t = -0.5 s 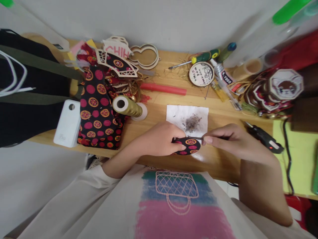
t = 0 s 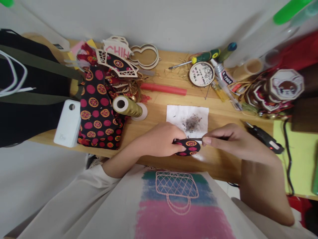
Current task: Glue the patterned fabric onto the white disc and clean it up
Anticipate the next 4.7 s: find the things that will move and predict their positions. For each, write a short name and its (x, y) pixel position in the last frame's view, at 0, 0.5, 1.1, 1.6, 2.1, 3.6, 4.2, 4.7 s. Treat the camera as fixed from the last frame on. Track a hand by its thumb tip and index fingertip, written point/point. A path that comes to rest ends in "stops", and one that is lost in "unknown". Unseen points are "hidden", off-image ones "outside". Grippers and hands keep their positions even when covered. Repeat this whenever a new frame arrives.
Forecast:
disc covered in black patterned fabric: (186, 147) (185, 148) (185, 151) (184, 149) (186, 146) (186, 154) (187, 158) (192, 165)
small metal thread snips: (206, 139) (205, 133) (210, 131) (214, 130) (215, 128) (216, 128) (217, 124) (222, 124)
left hand: (182, 147)/(174, 150) (182, 148)/(177, 150) (192, 151)/(196, 130) (191, 147)/(192, 127) (193, 146)/(194, 121) (193, 152)/(200, 123) (197, 155)/(201, 123) (201, 163)/(206, 126)
right hand: (202, 141)/(208, 152) (206, 136)/(203, 141) (206, 136)/(206, 127) (211, 135)/(214, 127) (212, 132)/(217, 126) (209, 132)/(214, 123) (212, 127)/(214, 127) (209, 125)/(219, 128)

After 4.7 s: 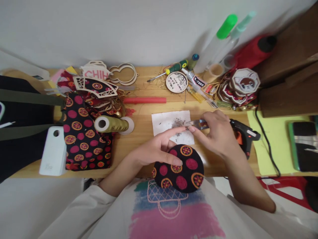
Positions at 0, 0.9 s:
disc covered in black patterned fabric: (178, 169) (172, 162)
left hand: (184, 165)/(188, 128) (178, 159)/(179, 125)

